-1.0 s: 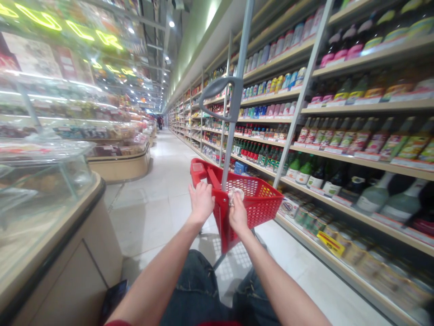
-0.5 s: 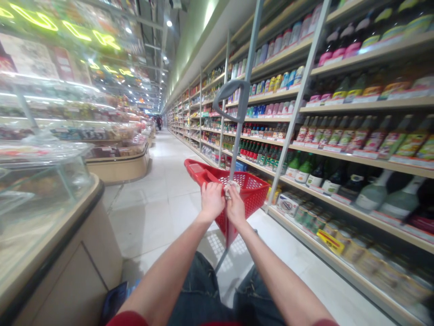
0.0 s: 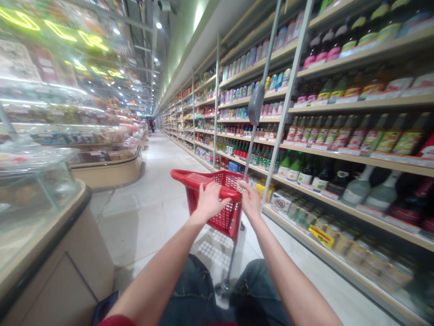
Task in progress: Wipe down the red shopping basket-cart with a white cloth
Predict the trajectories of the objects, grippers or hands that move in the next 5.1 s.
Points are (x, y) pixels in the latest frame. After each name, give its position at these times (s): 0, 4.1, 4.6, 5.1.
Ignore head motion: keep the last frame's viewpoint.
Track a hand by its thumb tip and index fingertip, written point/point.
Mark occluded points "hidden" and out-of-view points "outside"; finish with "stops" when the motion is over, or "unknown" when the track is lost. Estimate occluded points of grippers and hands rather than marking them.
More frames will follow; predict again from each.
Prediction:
red shopping basket-cart: (214, 201) (201, 208) (202, 209) (205, 208)
white cloth: (241, 186) (234, 191) (235, 190) (225, 182)
right hand: (244, 193)/(236, 184) (239, 197)/(234, 187) (241, 198)/(236, 187) (224, 202)/(225, 182)

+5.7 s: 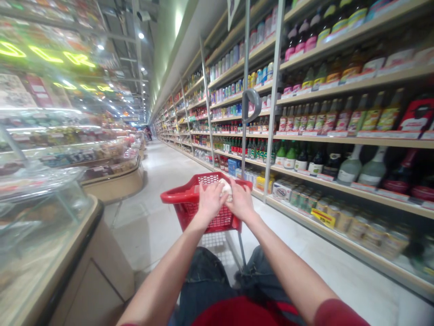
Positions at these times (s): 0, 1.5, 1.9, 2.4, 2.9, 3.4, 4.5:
red shopping basket-cart: (208, 202) (214, 202) (214, 200) (209, 204) (213, 201) (218, 202) (223, 205)
white cloth: (225, 188) (200, 187) (218, 188) (228, 187) (200, 190) (188, 191) (206, 190)
left hand: (225, 194)/(224, 185) (202, 191)/(200, 184) (218, 194)/(218, 185) (229, 194)/(229, 184) (200, 196)/(199, 186) (190, 195)/(189, 188) (205, 194)/(204, 188)
right hand: (225, 198)/(230, 177) (233, 196)/(229, 186) (240, 194)/(235, 181) (237, 198)/(233, 181) (237, 198)/(233, 183) (247, 198)/(243, 183) (248, 201)/(245, 187)

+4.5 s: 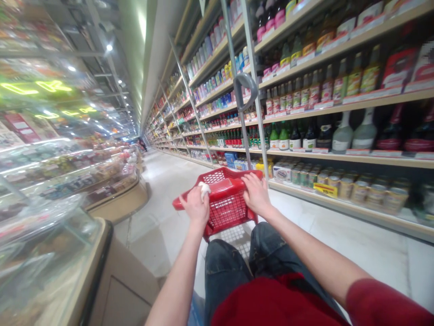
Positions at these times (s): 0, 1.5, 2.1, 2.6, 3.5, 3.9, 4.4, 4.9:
white cloth: (204, 189) (214, 185) (230, 179) (253, 171) (232, 178) (231, 178) (228, 181) (237, 176)
left hand: (204, 193)/(203, 187) (217, 202)/(205, 185) (214, 200)/(206, 187) (212, 199)/(204, 188) (211, 199)/(204, 188) (211, 200)/(204, 188) (209, 201)/(203, 188) (215, 201)/(208, 187)
right hand: (247, 191)/(241, 178) (216, 195)/(211, 184) (233, 185)/(229, 175) (258, 176)/(251, 170) (238, 187)/(230, 179) (239, 186)/(229, 179) (235, 188)/(225, 180) (243, 183)/(233, 174)

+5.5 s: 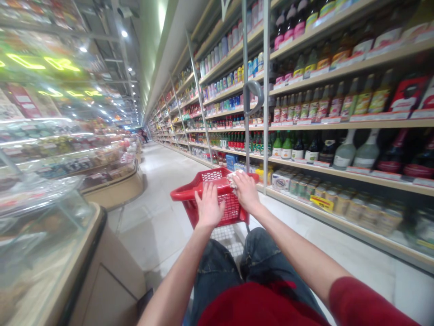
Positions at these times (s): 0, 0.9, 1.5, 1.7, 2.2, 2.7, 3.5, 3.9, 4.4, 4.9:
red shopping basket-cart: (217, 197) (215, 199) (213, 199) (212, 200) (215, 199) (219, 197) (223, 200) (227, 195) (226, 195) (223, 196)
white cloth: (233, 179) (247, 176) (242, 181) (222, 184) (230, 182) (225, 183) (226, 177) (219, 179) (211, 181) (214, 183)
left hand: (221, 200)/(217, 185) (231, 202)/(227, 184) (223, 200)/(217, 185) (221, 200)/(217, 185) (210, 201)/(203, 185) (209, 201)/(202, 188) (206, 203)/(200, 188) (205, 201)/(201, 185) (202, 201)/(199, 186) (211, 200)/(202, 186)
right hand: (239, 187)/(232, 176) (252, 184)/(244, 173) (247, 188)/(238, 177) (230, 194)/(219, 185) (236, 190)/(226, 180) (231, 191)/(221, 182) (232, 179)/(224, 173) (226, 180)/(217, 174) (218, 181)/(210, 176) (219, 185)/(213, 180)

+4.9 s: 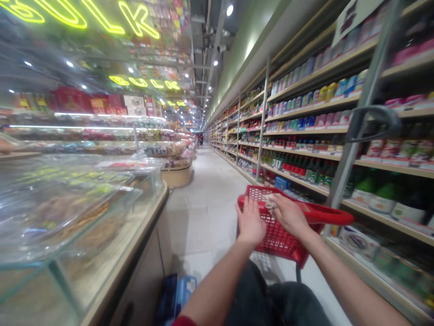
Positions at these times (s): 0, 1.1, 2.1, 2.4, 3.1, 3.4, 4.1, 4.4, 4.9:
red shopping basket-cart: (279, 223) (269, 226) (273, 223) (277, 219) (281, 216) stops
white cloth: (271, 204) (283, 207) (274, 204) (291, 200) (276, 202) (267, 204) (266, 201) (247, 196) (250, 196)
left hand: (263, 220)/(257, 201) (264, 222)/(261, 204) (264, 223)/(262, 203) (267, 221)/(260, 202) (268, 208)/(274, 198) (263, 211)/(266, 199) (268, 209)/(269, 202) (250, 202)/(251, 195) (252, 203)/(254, 196)
right hand: (277, 208)/(270, 199) (286, 210)/(279, 198) (278, 207)/(272, 198) (296, 204)/(292, 193) (293, 218)/(290, 202) (293, 219)/(291, 203) (296, 221)/(293, 204) stops

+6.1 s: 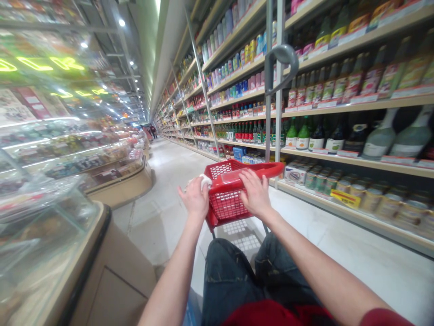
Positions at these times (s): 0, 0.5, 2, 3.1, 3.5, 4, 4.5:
red shopping basket-cart: (233, 192) (229, 192) (225, 188) (220, 203) (218, 202) (218, 206) (215, 203)
white cloth: (205, 182) (198, 183) (238, 183) (232, 191) (228, 193) (220, 191) (234, 192)
left hand: (205, 185)/(205, 178) (200, 186)/(199, 180) (236, 180)/(239, 177) (231, 194)/(231, 186) (228, 196)/(228, 188) (214, 192)/(215, 186) (236, 190)/(229, 187)
right hand: (244, 191)/(238, 174) (244, 191)/(239, 175) (250, 187)/(249, 178) (266, 186)/(265, 171) (258, 192)/(254, 179) (246, 196)/(243, 183) (240, 200)/(240, 185)

